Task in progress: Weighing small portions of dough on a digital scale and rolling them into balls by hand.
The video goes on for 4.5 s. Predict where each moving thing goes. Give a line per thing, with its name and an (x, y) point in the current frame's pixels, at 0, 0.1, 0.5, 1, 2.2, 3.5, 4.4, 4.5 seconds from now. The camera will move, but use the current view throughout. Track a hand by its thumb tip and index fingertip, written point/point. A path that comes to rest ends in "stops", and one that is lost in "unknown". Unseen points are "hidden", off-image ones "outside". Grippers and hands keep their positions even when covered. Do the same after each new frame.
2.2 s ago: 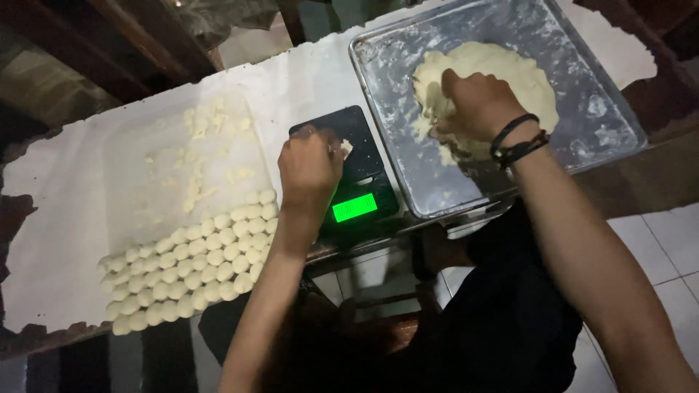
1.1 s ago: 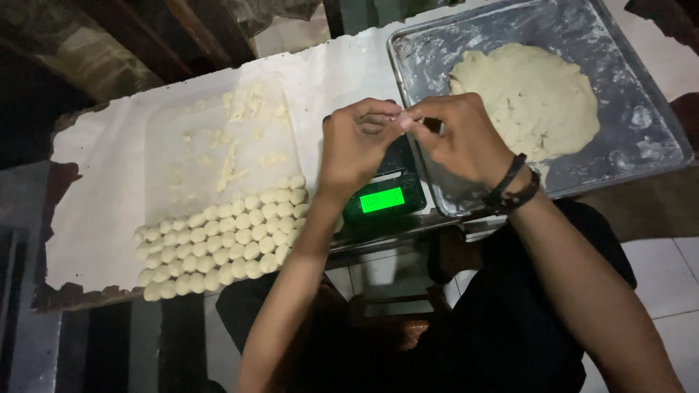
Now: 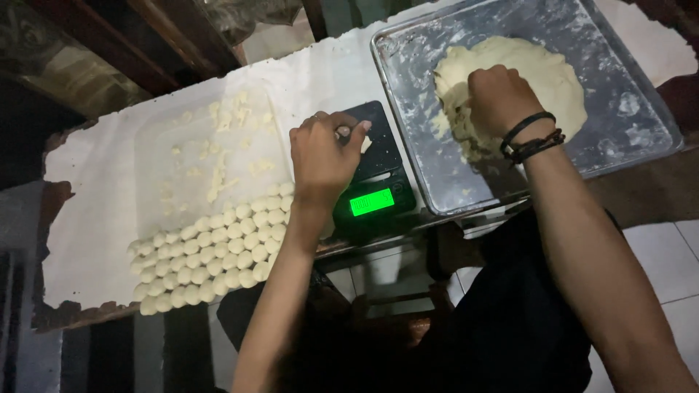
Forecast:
left hand: (366, 122)/(359, 129) (369, 120)/(358, 126) (380, 119)/(378, 122) (378, 133)/(376, 119) (358, 132)/(366, 133) (382, 121)/(375, 107) (349, 128)/(358, 113) (354, 123)/(356, 109)
right hand: (480, 99)/(493, 108) (484, 98)/(489, 104) (442, 103)/(439, 95) (378, 137)/(374, 122) (474, 99)/(457, 101) (390, 134)/(375, 118) (473, 100)/(463, 95) (475, 98)/(472, 106)

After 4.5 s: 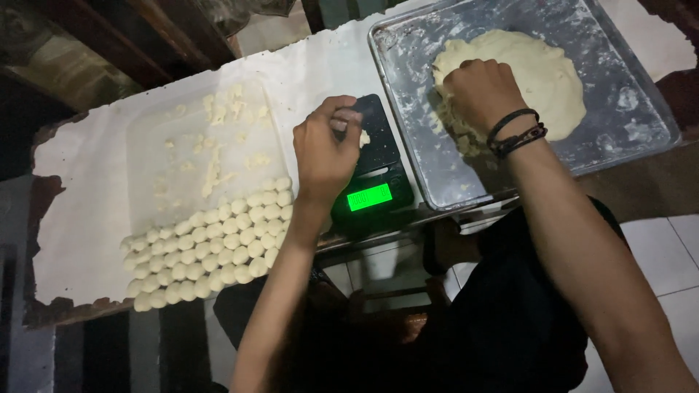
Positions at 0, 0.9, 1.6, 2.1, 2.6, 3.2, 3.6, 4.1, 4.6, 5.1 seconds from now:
left hand: (354, 118)/(356, 104) (401, 114)/(389, 102) (365, 111)/(363, 105) (358, 128)/(362, 130) (357, 115)/(357, 118) (371, 121)/(377, 119) (357, 127)/(364, 127) (352, 130)/(353, 120) (364, 140)/(359, 123) (353, 139)/(345, 120)
right hand: (475, 93)/(472, 102) (389, 124)/(390, 124) (387, 124)/(374, 104) (399, 101)/(388, 82) (402, 97)/(390, 89) (403, 114)/(386, 90) (445, 104)/(456, 84) (475, 100)/(478, 99) (448, 99)/(467, 93) (436, 100)/(447, 82)

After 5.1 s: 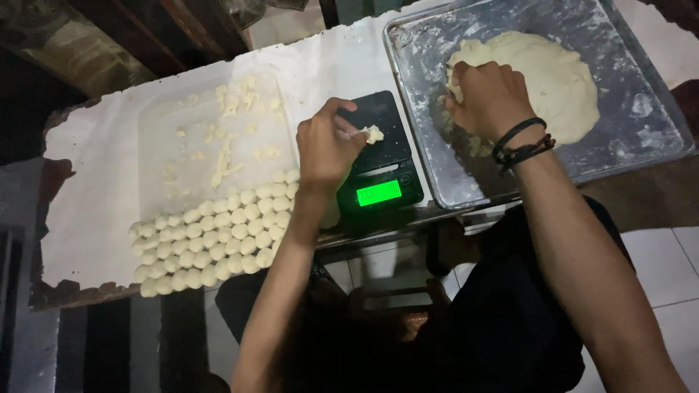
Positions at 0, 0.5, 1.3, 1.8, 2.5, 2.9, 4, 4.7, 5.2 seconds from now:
small dough portion: (374, 134) (374, 134) (367, 147) (342, 226) hidden hidden hidden (364, 115) (364, 115)
left hand: (364, 132)/(357, 113) (304, 148)/(308, 144) (314, 208)/(318, 200) (256, 207)/(313, 149) (321, 285)/(288, 236) (289, 256)/(318, 180) (348, 181)/(342, 151) (381, 275)/(384, 262) (376, 286)/(374, 287)
right hand: (449, 98)/(460, 81) (386, 128)/(366, 119) (368, 161)/(352, 147) (314, 243)/(296, 185) (307, 327)/(254, 248) (298, 360)/(234, 268) (353, 223)/(324, 132) (468, 61)/(472, 64) (428, 86)/(432, 101)

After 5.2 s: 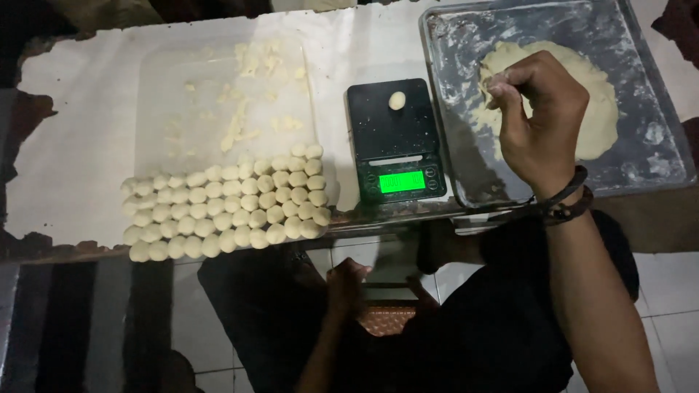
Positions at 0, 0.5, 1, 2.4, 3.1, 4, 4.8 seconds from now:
small dough portion: (396, 100) (396, 100) (311, 125) hidden hidden hidden hidden
small dough portion: hidden hidden hidden hidden hidden (467, 106) (414, 116)
left hand: (368, 276)/(366, 277) (371, 271)/(374, 276) (356, 266)/(358, 268) (521, 251)/(524, 238) (513, 207)/(510, 205) (461, 120)/(460, 98) (416, 143)/(406, 101)
right hand: (497, 75)/(494, 92) (375, 101)/(389, 83) (314, 127)/(312, 118) (520, 123)/(504, 98) (509, 161)/(508, 152) (495, 113)/(478, 97) (521, 111)/(531, 90)

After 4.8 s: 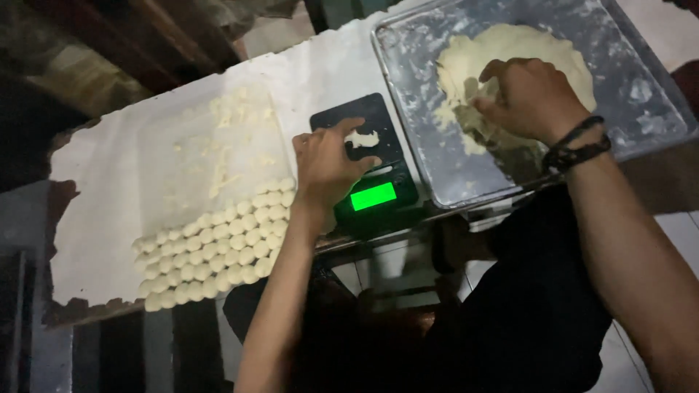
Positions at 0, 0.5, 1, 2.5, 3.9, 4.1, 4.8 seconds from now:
left hand: (377, 157)/(361, 119) (353, 142)/(347, 118) (346, 138)/(344, 107) (345, 122)/(352, 116) (369, 125)/(365, 112) (392, 137)/(383, 99) (393, 142)/(383, 113)
right hand: (477, 103)/(485, 79) (497, 117)/(490, 107) (497, 113)/(494, 105) (444, 121)/(453, 99) (434, 110)/(436, 55) (395, 143)/(384, 94) (414, 131)/(393, 102)

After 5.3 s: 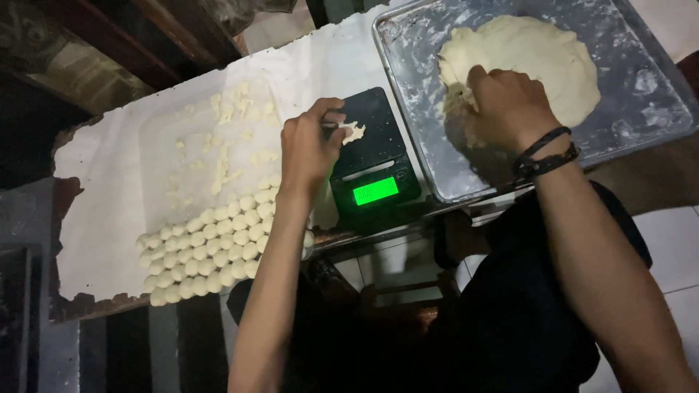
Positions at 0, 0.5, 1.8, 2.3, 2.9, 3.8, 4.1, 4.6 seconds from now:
left hand: (348, 130)/(342, 106) (343, 133)/(350, 119) (385, 132)/(382, 112) (346, 123)/(344, 104) (347, 114)/(342, 108) (376, 110)/(386, 101) (380, 118)/(379, 101) (346, 127)/(348, 112)
right hand: (466, 107)/(478, 94) (497, 98)/(492, 78) (392, 139)/(389, 109) (454, 113)/(461, 85) (493, 99)/(498, 107) (402, 131)/(395, 115) (396, 138)/(386, 119) (399, 108)/(396, 108)

